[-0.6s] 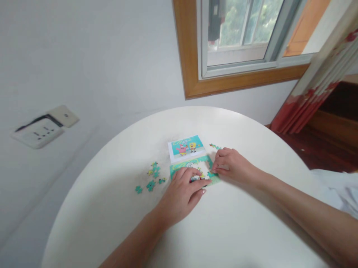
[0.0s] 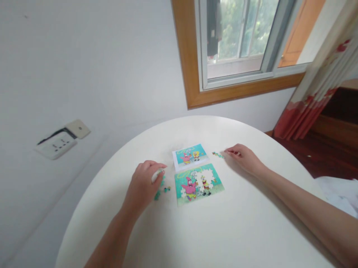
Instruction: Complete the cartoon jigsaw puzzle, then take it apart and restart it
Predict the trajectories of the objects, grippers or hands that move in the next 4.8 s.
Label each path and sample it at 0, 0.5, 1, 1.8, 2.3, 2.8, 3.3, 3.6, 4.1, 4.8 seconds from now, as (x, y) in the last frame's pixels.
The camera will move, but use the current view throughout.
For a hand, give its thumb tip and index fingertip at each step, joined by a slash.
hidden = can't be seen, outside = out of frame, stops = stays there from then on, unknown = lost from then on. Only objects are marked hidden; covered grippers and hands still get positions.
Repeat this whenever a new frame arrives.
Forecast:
yellow jigsaw piece: (156, 183) (156, 183) (156, 183) (156, 183) (156, 183) (156, 185) (158, 178) (191, 165) (205, 175) (207, 177)
left hand: (162, 172)/(165, 169) (145, 184)/(149, 180) (151, 187)/(155, 183) (149, 188)/(157, 183) (147, 190)/(156, 182) (148, 190)/(156, 183) (151, 182)/(156, 184) (173, 180)/(179, 177) (195, 189)/(200, 186) (199, 196)/(207, 189)
right hand: (229, 154)/(225, 154) (226, 158)/(224, 158) (226, 159)/(225, 158) (229, 155)/(226, 154) (164, 184)/(160, 181) (161, 183)/(158, 182) (163, 176)/(159, 177) (193, 165)/(191, 165) (209, 176)/(207, 176) (213, 174)/(206, 176)

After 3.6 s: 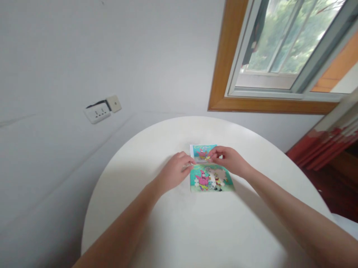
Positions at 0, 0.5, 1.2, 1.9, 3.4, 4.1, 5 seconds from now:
yellow jigsaw piece: (209, 158) (218, 171) (220, 173) (218, 173) (219, 176) stops
left hand: (191, 166)/(195, 166) (208, 180)/(213, 179) (211, 186)/(219, 183) (210, 186)/(220, 182) (211, 186)/(221, 182) (211, 187)/(221, 182) (209, 185)/(218, 181)
right hand: (211, 159)/(209, 158) (223, 172)/(220, 173) (227, 172)/(219, 172) (222, 173)/(215, 173) (222, 174)/(219, 175) (224, 177)/(220, 176) (224, 177)/(222, 176)

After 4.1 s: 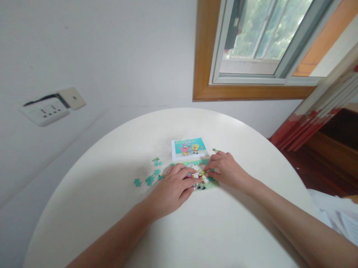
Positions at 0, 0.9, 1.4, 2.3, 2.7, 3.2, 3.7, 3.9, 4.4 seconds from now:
teal, yellow and dark jigsaw piece: (160, 177) (160, 177) (160, 177) (160, 177) (160, 177) (157, 180) (160, 172) (157, 174) (162, 162)
teal jigsaw piece: (137, 182) (137, 182) (137, 182) (137, 182) (144, 178) (151, 173) (149, 172) (147, 173) hidden
left hand: (194, 188)/(205, 181) (192, 186)/(202, 180) (192, 186)/(203, 180) (136, 185)/(139, 177) (143, 185)/(147, 176) (148, 176)/(155, 171) (148, 175)/(155, 173) (142, 174)/(152, 169) (151, 160)/(154, 168)
right hand: (208, 174)/(204, 173) (209, 173)/(207, 173) (209, 172)/(207, 173) (194, 175)/(190, 177) (167, 178)/(164, 178) (167, 176)/(163, 177) (166, 170)/(162, 173) (160, 176)/(160, 172) (164, 161)/(161, 166)

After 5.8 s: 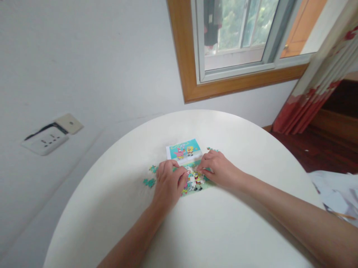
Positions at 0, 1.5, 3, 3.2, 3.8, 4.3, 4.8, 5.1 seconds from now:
teal, yellow and dark jigsaw piece: (196, 170) (204, 162) (204, 169) (201, 172) (200, 175) (200, 174) (196, 178) (203, 176)
left hand: (185, 173)/(185, 175) (200, 190)/(207, 180) (190, 182)/(198, 178) (191, 183)/(198, 178) (192, 185)/(199, 182) (194, 183)/(195, 181) (187, 174)/(189, 180) (196, 174)/(195, 177)
right hand: (202, 171)/(198, 173) (208, 165)/(204, 165) (208, 172)/(205, 170) (207, 172)/(204, 172) (205, 173)/(201, 177) (201, 175)/(202, 174) (205, 178)/(200, 180) (215, 177)/(208, 181)

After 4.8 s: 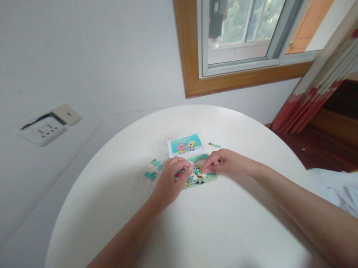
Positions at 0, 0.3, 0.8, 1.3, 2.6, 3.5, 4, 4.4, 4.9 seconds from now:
teal, yellow and dark jigsaw piece: (198, 171) (204, 170) (205, 171) (202, 170) (201, 170) (201, 170) (201, 170) (201, 170) hidden
teal jigsaw piece: (148, 174) (148, 174) (148, 174) (148, 174) (148, 174) (148, 174) (149, 176) (149, 174) (186, 170)
left hand: (190, 168)/(191, 173) (197, 168)/(197, 170) (198, 169)/(198, 169) (191, 178)/(199, 171) (200, 192)/(204, 177) (141, 172)/(143, 170) (151, 178)/(155, 173) (152, 175)/(152, 176) (180, 173)/(180, 176)
right hand: (207, 171)/(202, 173) (216, 170)/(209, 175) (216, 172)/(208, 174) (215, 169)/(205, 172) (214, 173)/(206, 175) (215, 173)/(209, 180) (213, 172)/(205, 177) (213, 169)/(205, 174) (196, 169)/(192, 173)

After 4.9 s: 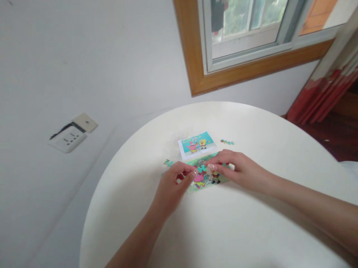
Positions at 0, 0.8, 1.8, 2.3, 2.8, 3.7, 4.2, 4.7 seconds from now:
teal jigsaw piece: (201, 169) (218, 151) (216, 155) (197, 170) (186, 178) (190, 176) stops
left hand: (195, 171)/(195, 175) (199, 178)/(204, 177) (201, 182)/(207, 177) (180, 175)/(183, 172) (185, 188)/(186, 177) (186, 189)/(185, 176) (186, 189)/(186, 177) (161, 170)/(163, 167)
right hand: (212, 167)/(207, 171) (222, 150)/(220, 152) (222, 153)/(220, 154) (202, 173)/(199, 174) (191, 178)/(189, 180) (196, 179)/(194, 179) (195, 181)/(193, 182) (195, 178)/(193, 180)

